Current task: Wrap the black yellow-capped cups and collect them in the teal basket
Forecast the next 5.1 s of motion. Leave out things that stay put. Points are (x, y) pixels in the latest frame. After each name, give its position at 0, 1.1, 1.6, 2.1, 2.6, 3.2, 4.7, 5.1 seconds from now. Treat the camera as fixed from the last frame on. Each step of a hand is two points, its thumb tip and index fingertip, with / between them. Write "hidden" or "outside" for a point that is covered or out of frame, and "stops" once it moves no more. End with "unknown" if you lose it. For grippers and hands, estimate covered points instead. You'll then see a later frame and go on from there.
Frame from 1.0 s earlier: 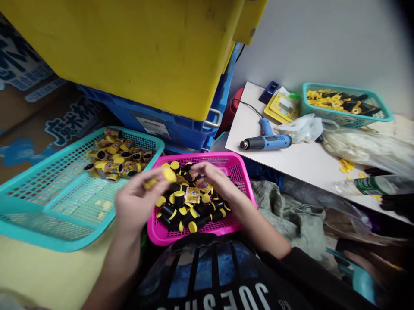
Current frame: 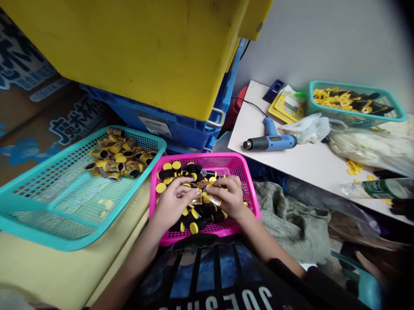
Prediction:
yellow printed sleeve: (206, 197) (194, 187) (192, 182) (191, 185) (186, 191) (185, 193) hidden hidden
black yellow-capped cup: hidden hidden (226, 168) (205, 181) (195, 189) (191, 193) hidden hidden
left hand: (198, 189)/(192, 182) (197, 186)/(193, 182) (188, 185)/(190, 180) (186, 186)/(189, 180) (196, 195)/(193, 183) (198, 197)/(195, 187) (194, 196)/(190, 178) (192, 187)/(184, 171)
right hand: (207, 193)/(204, 190) (217, 171)/(214, 176) (223, 174)/(222, 165) (207, 184)/(206, 176) (201, 185)/(193, 180) (198, 187)/(189, 186) (199, 177)/(198, 186) (194, 177)/(198, 186)

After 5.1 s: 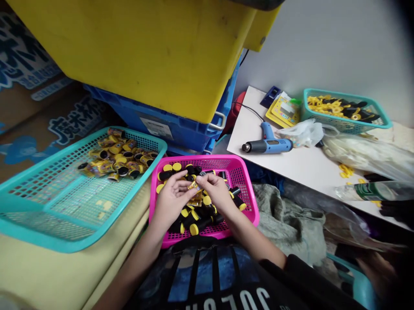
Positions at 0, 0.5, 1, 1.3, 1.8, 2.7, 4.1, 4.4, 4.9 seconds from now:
yellow printed sleeve: (195, 184) (193, 184) (189, 187) (190, 189) (184, 195) (187, 201) hidden hidden hidden
black yellow-capped cup: hidden hidden (207, 178) (202, 185) (196, 191) (193, 200) hidden hidden hidden
yellow printed sleeve: hidden hidden hidden hidden hidden hidden hidden (184, 183) (188, 191)
left hand: (194, 188)/(186, 172) (191, 186)/(190, 184) (185, 187)/(186, 181) (187, 189)/(189, 181) (198, 199)/(194, 184) (200, 206)/(198, 194) unknown
right hand: (196, 178)/(199, 187) (220, 177)/(225, 171) (208, 185)/(204, 175) (205, 189)/(201, 179) (207, 188)/(197, 179) (201, 196)/(190, 188) (199, 177)/(202, 180) (188, 183)/(185, 185) (196, 183)/(192, 176)

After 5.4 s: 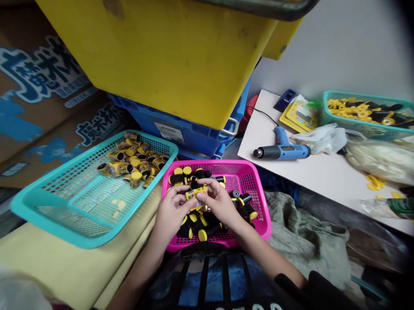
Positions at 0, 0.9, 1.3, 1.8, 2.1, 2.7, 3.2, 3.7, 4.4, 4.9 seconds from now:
yellow printed sleeve: (196, 194) (188, 191) (191, 197) (187, 200) (190, 204) (192, 209) hidden hidden hidden hidden
black yellow-capped cup: hidden (226, 173) (208, 191) (202, 197) (197, 203) (199, 207) hidden hidden hidden hidden
yellow printed sleeve: hidden hidden hidden hidden hidden hidden hidden (207, 195) (188, 188) (177, 190)
left hand: (197, 199)/(189, 189) (183, 189)/(184, 185) (187, 192)/(190, 188) (199, 203)/(197, 191) (202, 207)/(200, 194) (205, 212)/(201, 199) (165, 184)/(160, 172) (204, 200)/(199, 188) (184, 187)/(182, 180) (170, 186)/(170, 184)
right hand: (198, 195)/(196, 183) (225, 182)/(224, 173) (213, 193)/(209, 183) (207, 205)/(203, 190) (205, 209)/(199, 194) (207, 202)/(194, 195) (205, 202)/(203, 194) (213, 200)/(210, 200) (199, 183)/(195, 191) (199, 197)/(194, 181)

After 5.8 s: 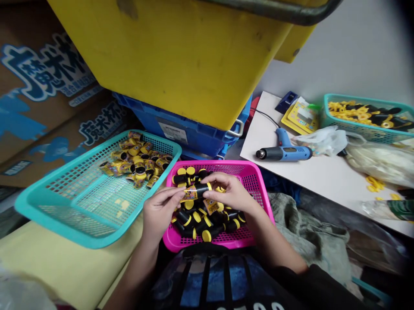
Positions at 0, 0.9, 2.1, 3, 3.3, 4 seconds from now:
yellow printed sleeve: (189, 194) (187, 202) hidden hidden hidden hidden
black yellow-capped cup: (202, 189) (193, 201) hidden hidden hidden hidden
yellow printed sleeve: hidden hidden (211, 191) (196, 191) (182, 191) (176, 193)
left hand: (182, 192)/(183, 188) (199, 204)/(197, 193) (197, 199)/(195, 192) (198, 190)/(189, 174) (189, 196)/(183, 179) (177, 192)/(174, 182)
right hand: (203, 196)/(200, 185) (200, 194)/(182, 190) (216, 201)/(211, 199) (197, 185)/(202, 194) (188, 194)/(190, 196) (184, 222)/(189, 210)

